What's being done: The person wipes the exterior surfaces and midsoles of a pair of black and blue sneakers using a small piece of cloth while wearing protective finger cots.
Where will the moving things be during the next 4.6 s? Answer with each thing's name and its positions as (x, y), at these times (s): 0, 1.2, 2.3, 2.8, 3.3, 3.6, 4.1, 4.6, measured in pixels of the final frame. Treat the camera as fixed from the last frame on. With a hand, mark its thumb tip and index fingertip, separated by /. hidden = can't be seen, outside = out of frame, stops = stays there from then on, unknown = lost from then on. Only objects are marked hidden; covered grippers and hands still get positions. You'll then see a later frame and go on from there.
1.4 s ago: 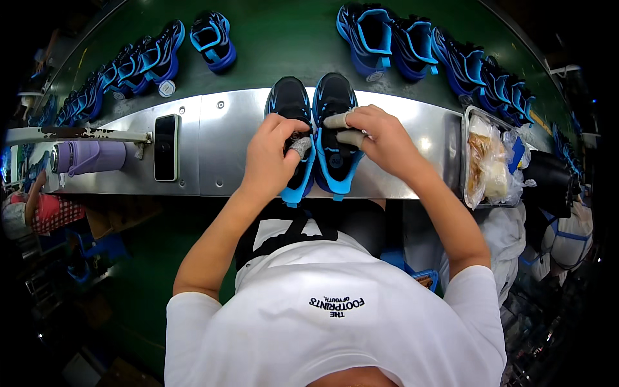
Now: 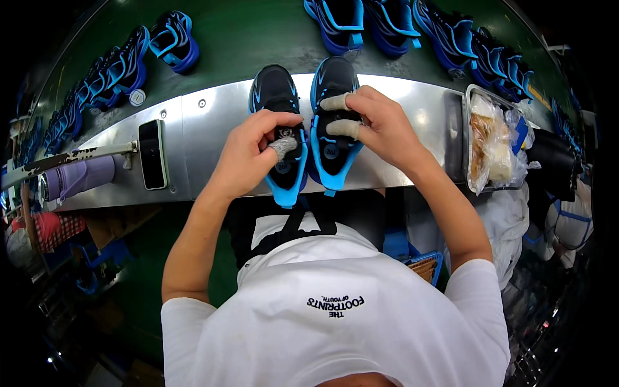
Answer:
left hand: (289, 147)/(294, 120) (338, 152)/(349, 145) (280, 143)/(285, 108) (284, 149)/(292, 128) (272, 164)/(287, 158) (273, 165)/(285, 156) (272, 168)/(283, 156) (273, 172)/(284, 156)
right hand: (337, 135)/(319, 101) (339, 138)/(322, 107) (270, 90)/(266, 63) (272, 91)/(262, 67) (288, 147)/(263, 135) (286, 148)/(259, 126) (282, 143)/(250, 116) (286, 149)/(251, 128)

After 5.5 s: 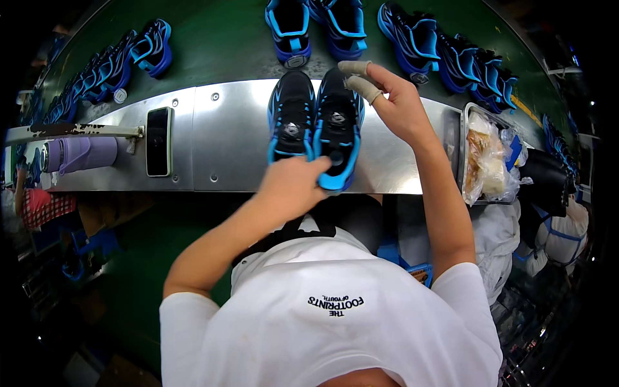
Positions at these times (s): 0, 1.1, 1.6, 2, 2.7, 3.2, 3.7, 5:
black and blue sneaker: (291, 126) (164, 51) stops
black and blue sneaker: (338, 128) (215, 27) stops
black and blue sneaker: (289, 31) (300, 126) (301, 138) (309, 129) (315, 132) (315, 136) (318, 141) (325, 141)
black and blue sneaker: (341, 27) (346, 98) (349, 119) (354, 123) (360, 134) (360, 145) (367, 152) (393, 148)
left hand: (323, 190)/(322, 165) (300, 195)/(299, 180) (313, 143)/(323, 120) (330, 156)/(344, 135) (332, 170)/(336, 142) (338, 162)/(339, 139) (336, 147)/(340, 132) (344, 154)/(350, 134)
right hand: (355, 84)/(348, 67) (357, 175)/(338, 154) (366, 112)/(357, 91) (356, 128)/(351, 102) (382, 155)/(366, 132) (363, 152)/(356, 120) (380, 139)/(370, 121) (387, 149)/(380, 124)

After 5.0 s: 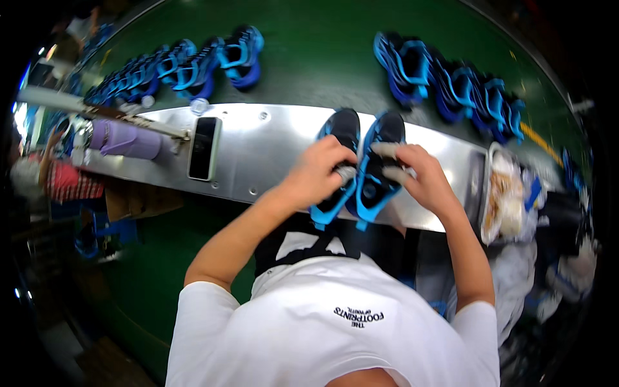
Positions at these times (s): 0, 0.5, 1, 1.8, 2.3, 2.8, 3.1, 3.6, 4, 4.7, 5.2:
black and blue sneaker: (335, 164) (341, 166) (342, 163) (342, 163) (342, 163) (342, 163) (342, 163) (342, 163) (342, 163) (347, 170) (348, 173)
black and blue sneaker: (379, 166) (385, 170) (389, 166) (385, 166) (386, 165) (386, 165) (386, 165) (387, 166) (391, 171) stops
left hand: (349, 177)/(355, 159) (344, 178)/(358, 166) (382, 189)/(389, 186) (386, 193)/(389, 192) (386, 193)/(390, 191) (385, 193)/(389, 192) (384, 195)/(390, 191) (382, 197)/(389, 192) (371, 192)/(373, 185) (351, 181)/(360, 160) (354, 178)/(359, 156)
right hand: (389, 175)/(383, 152) (388, 175)/(381, 147) (387, 181)/(383, 146) (383, 180)/(377, 149) (385, 178)/(376, 151) (389, 177)/(380, 147) (380, 183)/(375, 156) (382, 183)/(370, 156) (398, 147)/(400, 123) (332, 128)/(333, 114) (335, 128)/(336, 115)

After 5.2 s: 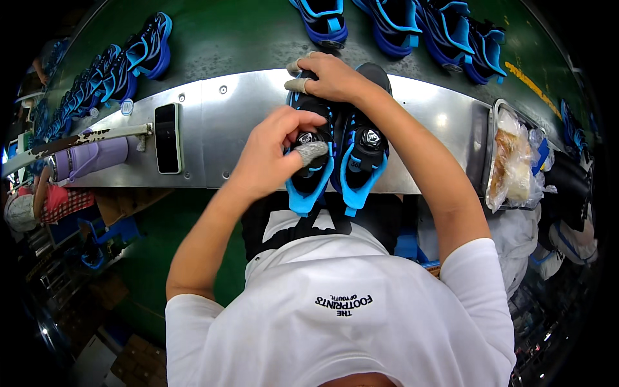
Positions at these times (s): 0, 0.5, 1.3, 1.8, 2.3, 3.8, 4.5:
black and blue sneaker: (310, 141) (313, 138) (314, 138) (309, 139) (309, 138) (181, 42) (181, 42)
black and blue sneaker: (321, 19) (321, 19) (321, 19) (321, 19) (321, 19) (285, 4) (329, 128)
black and blue sneaker: (389, 25) (389, 25) (389, 25) (389, 25) (389, 25) (351, 18) (378, 118)
left hand: (315, 151)/(319, 120) (296, 178)/(302, 182) (309, 164)/(321, 156) (307, 165)/(320, 154) (306, 163)/(321, 157) (316, 42)/(319, 36) (329, 154)/(350, 129)
right hand: (290, 86)/(292, 69) (309, 79)/(297, 63) (317, 149)/(297, 131) (308, 150)/(292, 131) (307, 146)/(298, 130) (361, 54)/(367, 46) (386, 135)/(375, 106)

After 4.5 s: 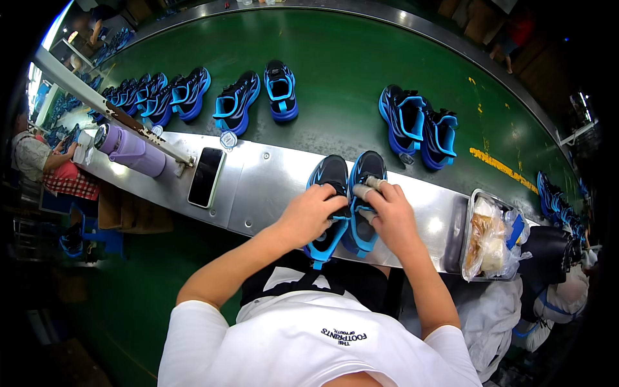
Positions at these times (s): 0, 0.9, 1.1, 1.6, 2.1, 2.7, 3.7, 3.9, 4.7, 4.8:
black and blue sneaker: (327, 207) (331, 229) (335, 228) (344, 212) (349, 219) (353, 219) (361, 224) (364, 219) stops
black and blue sneaker: (366, 201) (372, 208) (375, 208) (381, 208) (386, 225) (392, 226) (399, 239) (405, 237) (411, 231) (409, 230)
left hand: (324, 225)/(344, 206) (337, 256)/(347, 245) (333, 259)/(349, 244) (340, 228)/(359, 210) (356, 232)/(361, 223) (361, 225)/(366, 216) (378, 233)/(384, 222) (404, 267)/(402, 264) (401, 255)/(405, 253) (400, 255)/(404, 253)
right hand: (370, 213)/(365, 189) (378, 225)/(369, 215) (380, 226)/(370, 207) (385, 219)/(381, 197) (382, 237)/(378, 218) (392, 234)/(387, 221) (401, 245)/(399, 226) (408, 249)/(400, 228) (406, 240)/(404, 218) (408, 238)/(406, 218)

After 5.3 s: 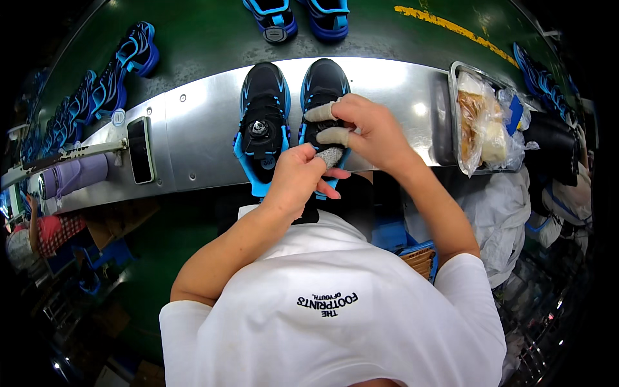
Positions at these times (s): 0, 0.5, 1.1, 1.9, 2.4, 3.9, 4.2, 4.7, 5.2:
black and blue sneaker: (261, 127) (261, 127) (261, 127) (261, 127) (261, 127) (261, 127) (271, 127) (277, 131) (277, 134)
left hand: (328, 157)/(337, 155) (330, 152)/(335, 153) (332, 152)/(337, 152) (331, 153)/(337, 153) (317, 133)/(303, 129) (324, 152)/(337, 151) (284, 134)/(279, 116) (272, 140)/(278, 111) (271, 139)/(277, 108)
right hand: (327, 139)/(313, 108) (327, 137)/(309, 104) (327, 139)/(314, 115) (325, 139)/(309, 107) (315, 149)/(321, 93) (327, 135)/(325, 115) (329, 105)/(326, 90) (256, 73)/(254, 63) (256, 74)/(255, 68)

